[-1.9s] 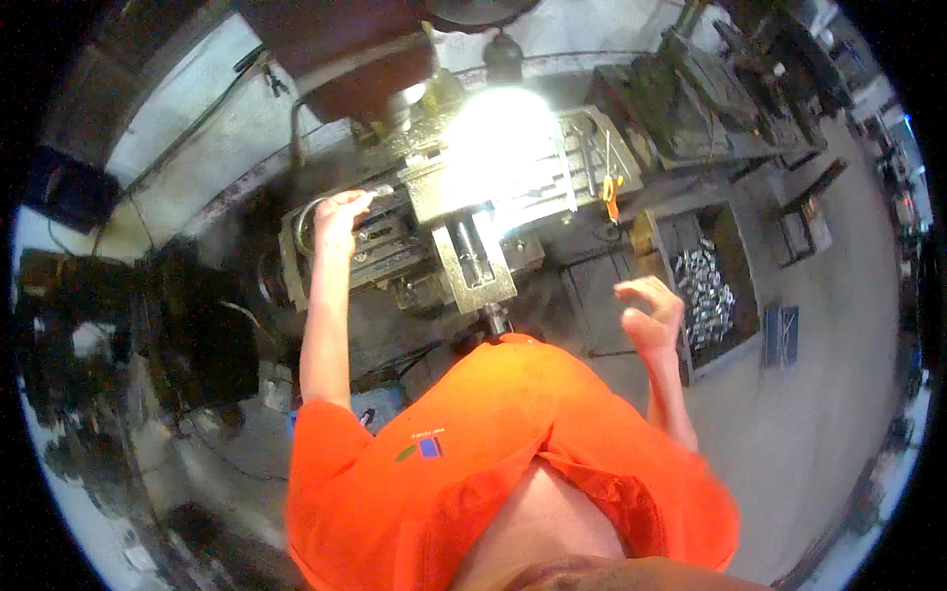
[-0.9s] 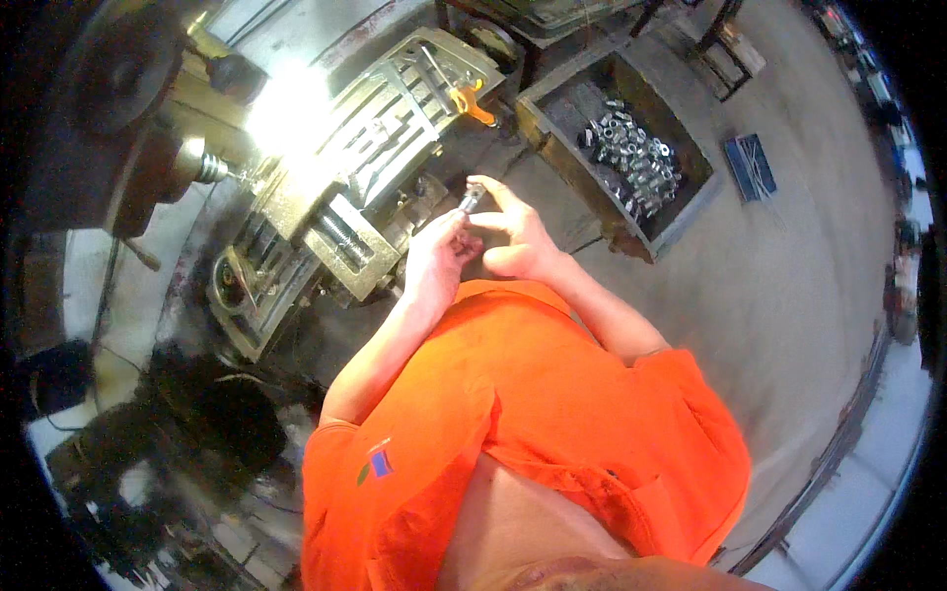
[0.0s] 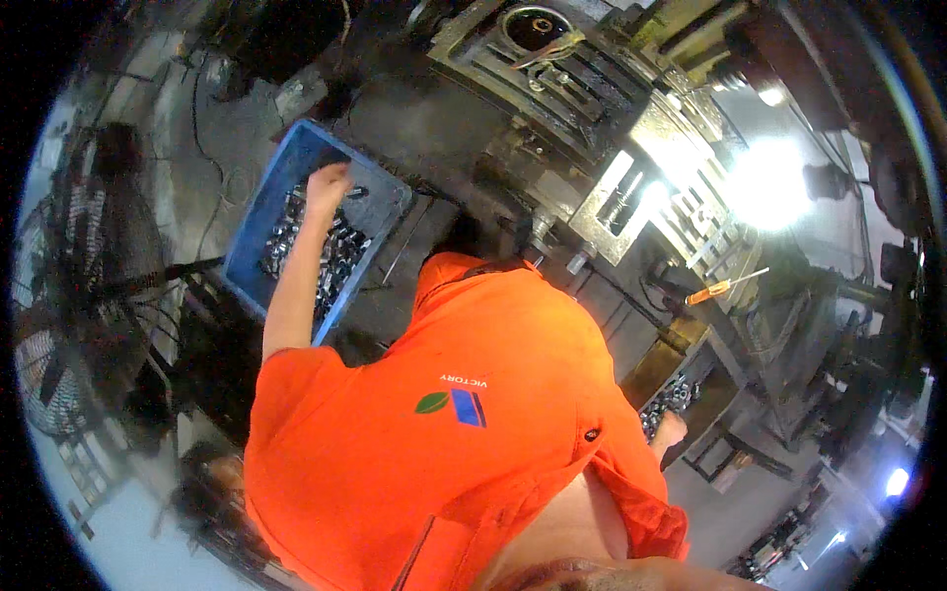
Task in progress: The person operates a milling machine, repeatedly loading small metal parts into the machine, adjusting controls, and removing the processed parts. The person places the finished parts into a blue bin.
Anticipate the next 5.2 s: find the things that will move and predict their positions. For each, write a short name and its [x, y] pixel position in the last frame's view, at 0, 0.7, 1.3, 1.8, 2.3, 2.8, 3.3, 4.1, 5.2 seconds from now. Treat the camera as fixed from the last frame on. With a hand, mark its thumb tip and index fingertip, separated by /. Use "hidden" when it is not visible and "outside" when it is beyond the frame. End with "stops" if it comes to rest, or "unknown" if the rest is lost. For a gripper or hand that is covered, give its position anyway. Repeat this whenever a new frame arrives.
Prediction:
small shiny metal fitting: hidden hidden [666, 245] [653, 169] [674, 99] [677, 101] stops
wooden-handled brush: [550, 50] [550, 50] [550, 50] [550, 50] [550, 50] [550, 50] [550, 50] [586, 44] [557, 48]
left hand: [350, 181]/[350, 169] [356, 201]/[353, 196] [620, 219]/[628, 213] [612, 150]/[618, 146] [643, 85]/[644, 82] [646, 87]/[647, 88] [652, 94]/[643, 93] [555, 45]/[555, 40] [526, 69]/[531, 51]
right hand: [667, 414]/[670, 416] [682, 383]/[689, 377] [604, 282]/[608, 252] [647, 300]/[657, 275] [625, 360]/[635, 343] [614, 348]/[624, 332] [610, 343]/[619, 327] [613, 350]/[623, 333] [620, 351]/[630, 334]

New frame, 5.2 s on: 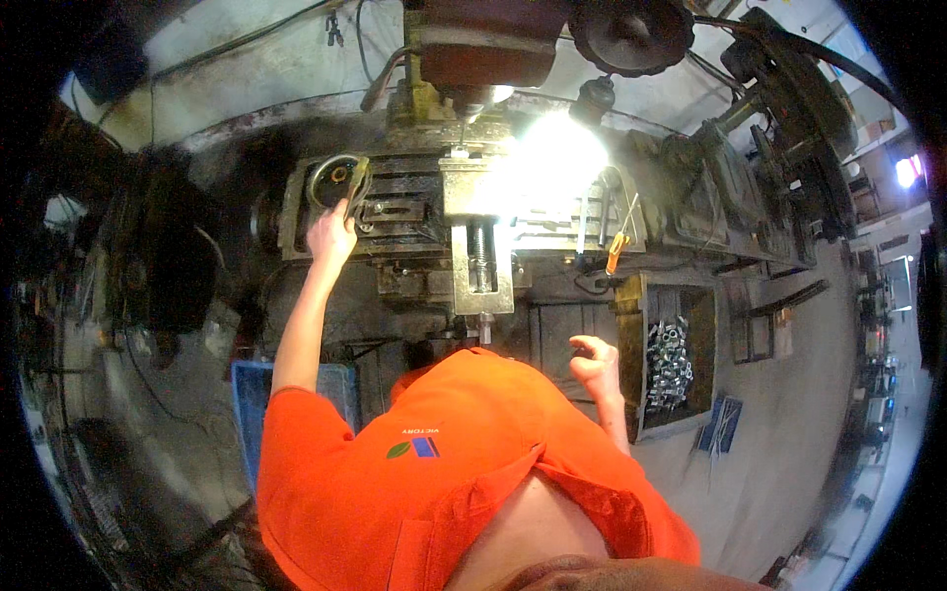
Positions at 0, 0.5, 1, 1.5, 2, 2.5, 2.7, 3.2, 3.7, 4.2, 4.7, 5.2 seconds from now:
long dark feed lever: [821, 52] [791, 106] [751, 162] [708, 214] [692, 212] [683, 209] [684, 208] [676, 209] [666, 205] [641, 222] [631, 199] [629, 214]
dark metal vise handle: hidden hidden [402, 337] [402, 337] [402, 337] [406, 344] [410, 365] [408, 363] [407, 364] [405, 359] [402, 353] [399, 347]
left hand: [350, 218]/[343, 201] [429, 169]/[438, 148] [434, 170]/[440, 154] [428, 171]/[435, 156] [420, 172]/[430, 155] [385, 363]/[381, 363] [389, 395]/[381, 394] [392, 390]/[385, 391] [390, 392]/[383, 393] [395, 362]/[390, 362] [398, 341]/[394, 342] [370, 365]/[369, 367]

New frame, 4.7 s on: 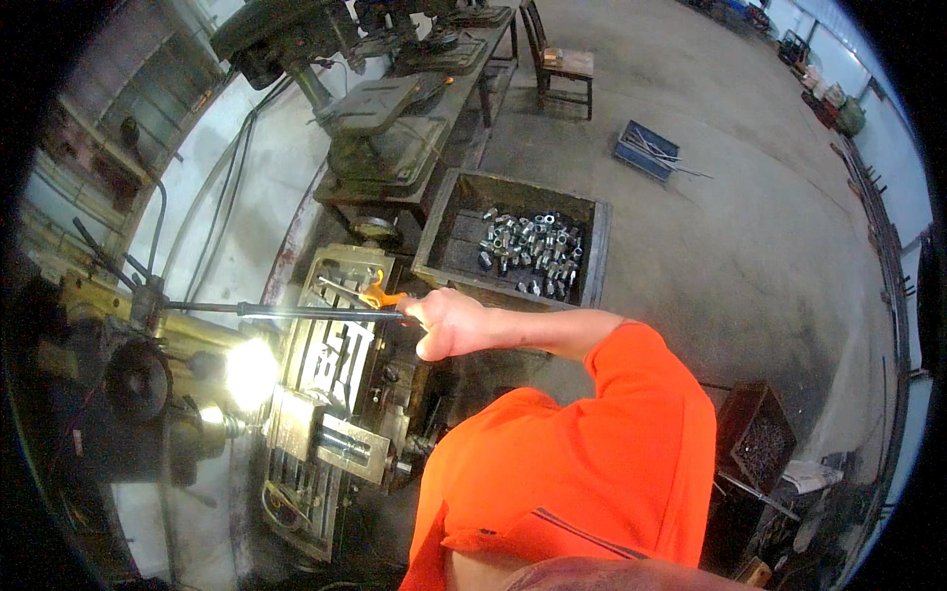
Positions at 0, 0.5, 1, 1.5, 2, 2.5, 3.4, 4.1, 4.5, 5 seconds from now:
small shiny metal fitting: [262, 422] [262, 422] [262, 422] [262, 422] [262, 422] [265, 436] [308, 444] [427, 327] [494, 264] hidden
long dark feed lever: [296, 312] [318, 306] [304, 293] [294, 292] [302, 259] outside hidden hidden hidden hidden
dark metal vise handle: [446, 486] [438, 488] [437, 494] [433, 492] stops
left hand: [436, 484]/[437, 486] [447, 515]/[450, 515] [447, 524]/[451, 520] [418, 511]/[416, 502] [281, 464]/[283, 458] [270, 426]/[279, 431] [319, 434]/[321, 429] [406, 384]/[416, 379] [401, 437]/[398, 423] [401, 483]/[396, 473]
right hand: [428, 342]/[408, 317] [433, 339]/[421, 315] [431, 328]/[420, 313] [411, 326]/[403, 313] [464, 289]/[429, 253] [543, 260]/[513, 230] [411, 434]/[378, 424] [471, 344]/[444, 334] [505, 271]/[497, 251] [400, 301]/[401, 288]

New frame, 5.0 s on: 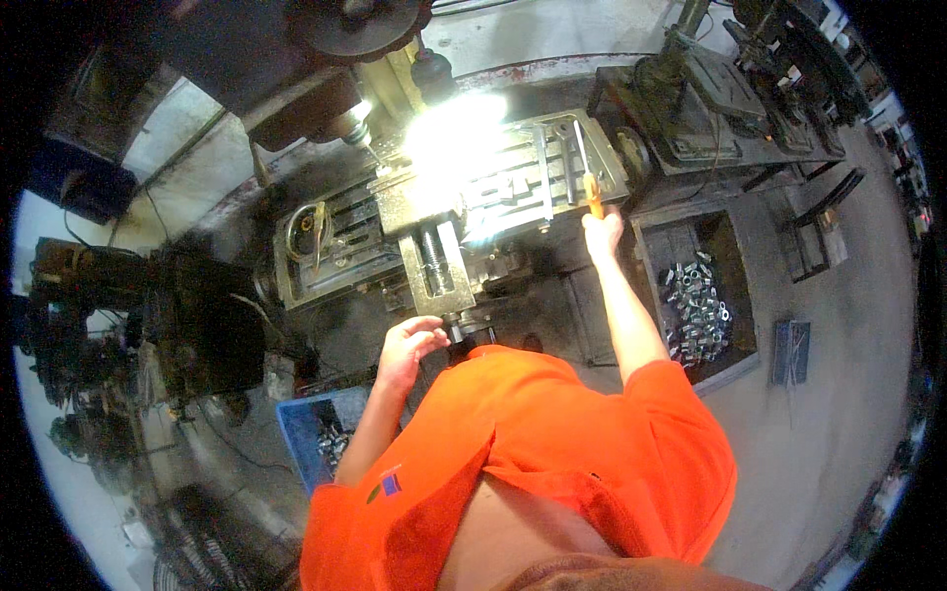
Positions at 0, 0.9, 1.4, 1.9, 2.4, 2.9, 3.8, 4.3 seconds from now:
orange-handled file: [589, 177] hidden hidden [511, 295] [614, 169] [588, 193] stops
left hand: [432, 334]/[438, 322] [380, 360]/[382, 350] [388, 343]/[391, 334] [440, 301]/[449, 296] [352, 338]/[353, 321] [361, 440]/[361, 435] [393, 432]/[388, 423] [345, 335]/[356, 334]
right hand: [589, 218]/[599, 211] [530, 166]/[514, 162] [535, 167]/[512, 160] [568, 317]/[556, 309] [606, 211]/[615, 191] [606, 237]/[610, 212] [595, 309]/[589, 303] [487, 325]/[454, 318]

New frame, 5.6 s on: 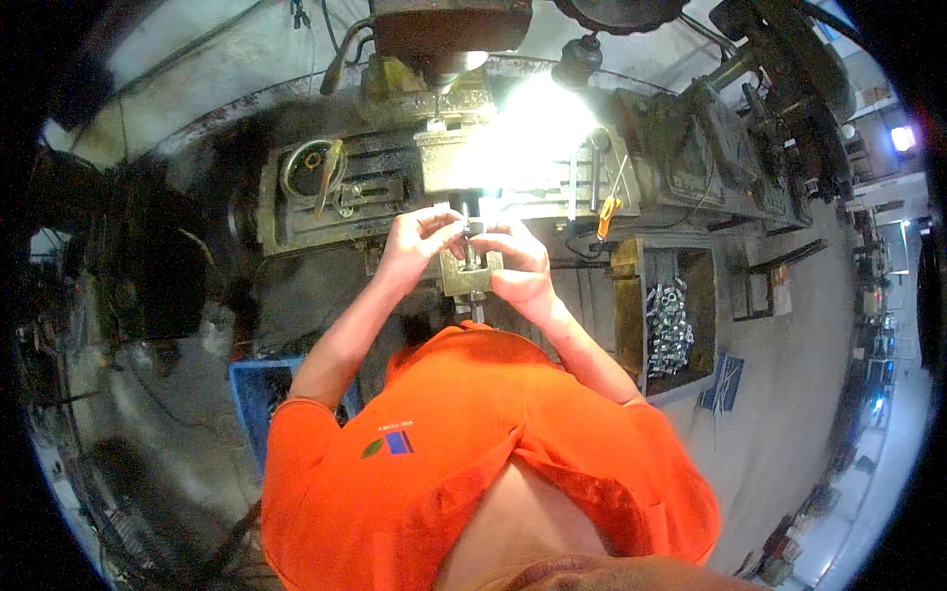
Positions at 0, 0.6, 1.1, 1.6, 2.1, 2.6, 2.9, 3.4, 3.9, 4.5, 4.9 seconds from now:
small shiny metal fitting: [471, 228] [412, 129] [434, 127] stops
wooden-handled brush: [329, 173] [329, 173] [329, 173] [329, 173] [329, 173] [329, 173] [329, 173] [326, 171] [406, 128] [379, 154] [317, 165]
left hand: [461, 228]/[466, 225] [402, 128]/[406, 128] [413, 128]/[417, 128] [415, 132]/[417, 130] [425, 128]/[423, 134] [420, 129]/[416, 136] [315, 189]/[305, 178] [330, 203]/[317, 175] [381, 145]/[378, 135] [350, 176]/[355, 167] [309, 186]/[304, 173]
right hand: [495, 270]/[480, 242] [587, 331]/[582, 312] [583, 338]/[582, 319] [580, 348]/[576, 329] [573, 350]/[571, 332] [572, 347]/[571, 329] [568, 333]/[568, 317] [564, 328]/[563, 309] [569, 326]/[567, 309] [576, 328]/[574, 311] [567, 325]/[564, 308]

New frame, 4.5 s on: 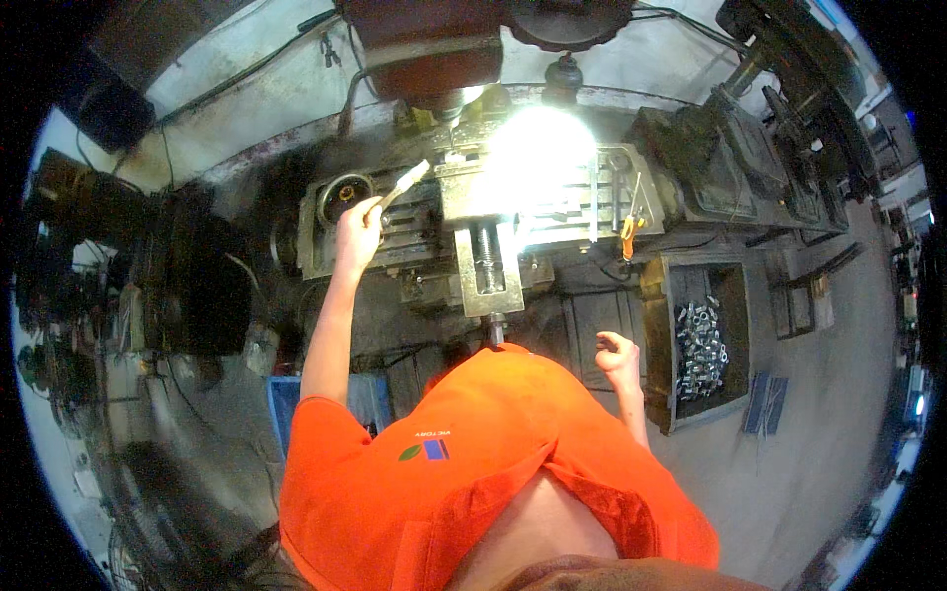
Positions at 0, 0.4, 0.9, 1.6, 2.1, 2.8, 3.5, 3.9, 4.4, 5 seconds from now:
wooden-handled brush: [401, 186] [348, 198] [358, 198] stops
long dark feed lever: hidden hidden hidden hidden hidden [710, 155] [691, 167] [686, 173] [674, 168] [668, 169]
left hand: [378, 207]/[383, 199] [342, 217]/[338, 205] [363, 214]/[352, 202] [437, 177]/[439, 158] [446, 180]/[447, 160] [446, 179]/[444, 160] [401, 200]/[410, 179] [389, 202]/[391, 183] [395, 352]/[396, 351] [405, 377]/[405, 369]
right hand: [603, 350]/[601, 334] [593, 348]/[591, 331] [609, 348]/[605, 330] [797, 262]/[810, 211] unknown

